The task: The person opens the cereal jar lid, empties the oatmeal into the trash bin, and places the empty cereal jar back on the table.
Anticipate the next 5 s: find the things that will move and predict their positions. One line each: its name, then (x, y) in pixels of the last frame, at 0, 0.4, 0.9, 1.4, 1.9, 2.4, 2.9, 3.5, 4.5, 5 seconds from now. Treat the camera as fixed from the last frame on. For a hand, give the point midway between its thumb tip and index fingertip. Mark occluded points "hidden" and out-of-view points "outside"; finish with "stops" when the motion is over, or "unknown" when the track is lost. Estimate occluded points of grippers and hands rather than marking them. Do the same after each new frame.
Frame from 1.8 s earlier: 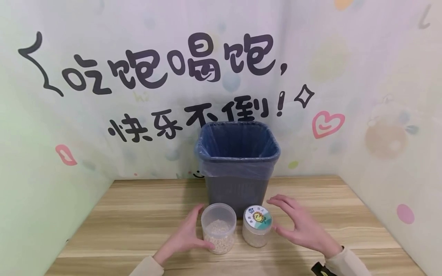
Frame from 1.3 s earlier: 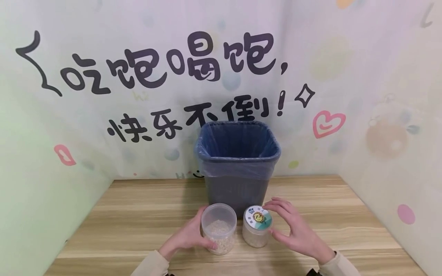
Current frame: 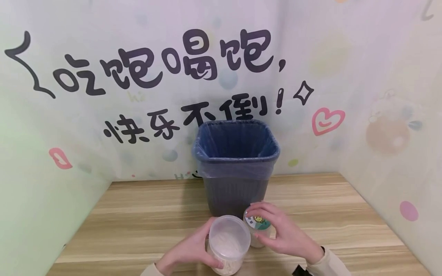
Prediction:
clear plastic oatmeal jar: (227, 251) (232, 256) (231, 258) (230, 261) (229, 261) (229, 261) (229, 262) (226, 263) (226, 254) (227, 256)
translucent round jar lid: (229, 237) (242, 243) (243, 248) (242, 253) (240, 254) (243, 255) (242, 256) (237, 259) (236, 246) (239, 249)
left hand: (225, 242) (236, 248) (238, 250) stops
right hand: (249, 225) (237, 241) (233, 250) (231, 253) (229, 258) (233, 258) (233, 260) (225, 271) (231, 240) (228, 245)

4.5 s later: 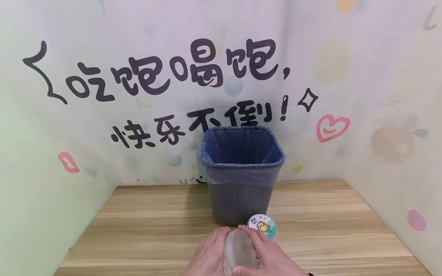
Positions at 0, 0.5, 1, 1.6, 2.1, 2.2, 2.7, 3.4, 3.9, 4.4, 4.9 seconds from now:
clear plastic oatmeal jar: (231, 260) (232, 261) (231, 266) (229, 266) (221, 257) (218, 257) (206, 255) (198, 253) stops
translucent round jar lid: (242, 251) (244, 254) (243, 260) (246, 262) (267, 250) (271, 246) (289, 224) (295, 229) (290, 233) stops
left hand: (235, 250) (237, 252) (239, 257) (235, 260) (222, 256) (220, 255) (208, 252) (199, 248) stops
right hand: (236, 245) (233, 251) (233, 264) (240, 275) (258, 256) (265, 250) (282, 226) (289, 229) (285, 235) (283, 233) (286, 213)

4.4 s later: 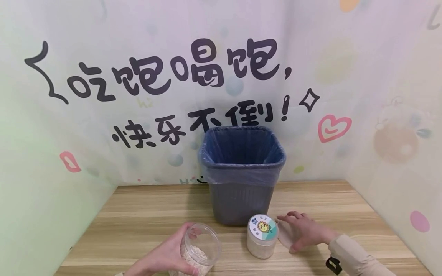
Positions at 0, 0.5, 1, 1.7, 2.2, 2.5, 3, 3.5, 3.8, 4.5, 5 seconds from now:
clear plastic oatmeal jar: (196, 253) (196, 254) (198, 255) (201, 257) (201, 257) (202, 255) (200, 251) (194, 240) (192, 230) (180, 206) (174, 184)
left hand: (198, 248) (198, 250) (199, 250) (202, 254) (203, 253) (203, 253) (201, 246) (195, 233) (192, 222) (181, 199) (175, 175)
right hand: (283, 233) (287, 214) (290, 182) (284, 148) (275, 138) (273, 141) (274, 143) (276, 146) stops

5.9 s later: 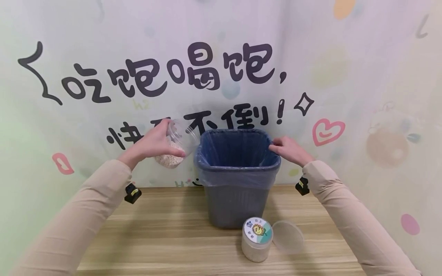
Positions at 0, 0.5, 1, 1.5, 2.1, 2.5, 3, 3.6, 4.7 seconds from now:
clear plastic oatmeal jar: (177, 143) (185, 136) (188, 134) (189, 133) (190, 131) (191, 131) (192, 130) (193, 129) (196, 129)
left hand: (180, 139) (191, 133) (194, 133) (195, 132) (198, 132) (198, 132) (200, 131) stops

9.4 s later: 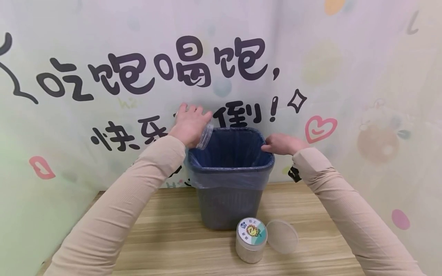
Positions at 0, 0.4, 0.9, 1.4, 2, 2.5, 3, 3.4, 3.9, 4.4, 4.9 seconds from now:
clear plastic oatmeal jar: (193, 128) (193, 128) (193, 128) (195, 128) (196, 128) (185, 129) (183, 129) (188, 127) (189, 127) (193, 127) (193, 127)
left hand: (200, 129) (201, 127) (201, 127) (202, 128) (203, 128) (191, 128) (188, 130) (191, 129) (195, 129) stops

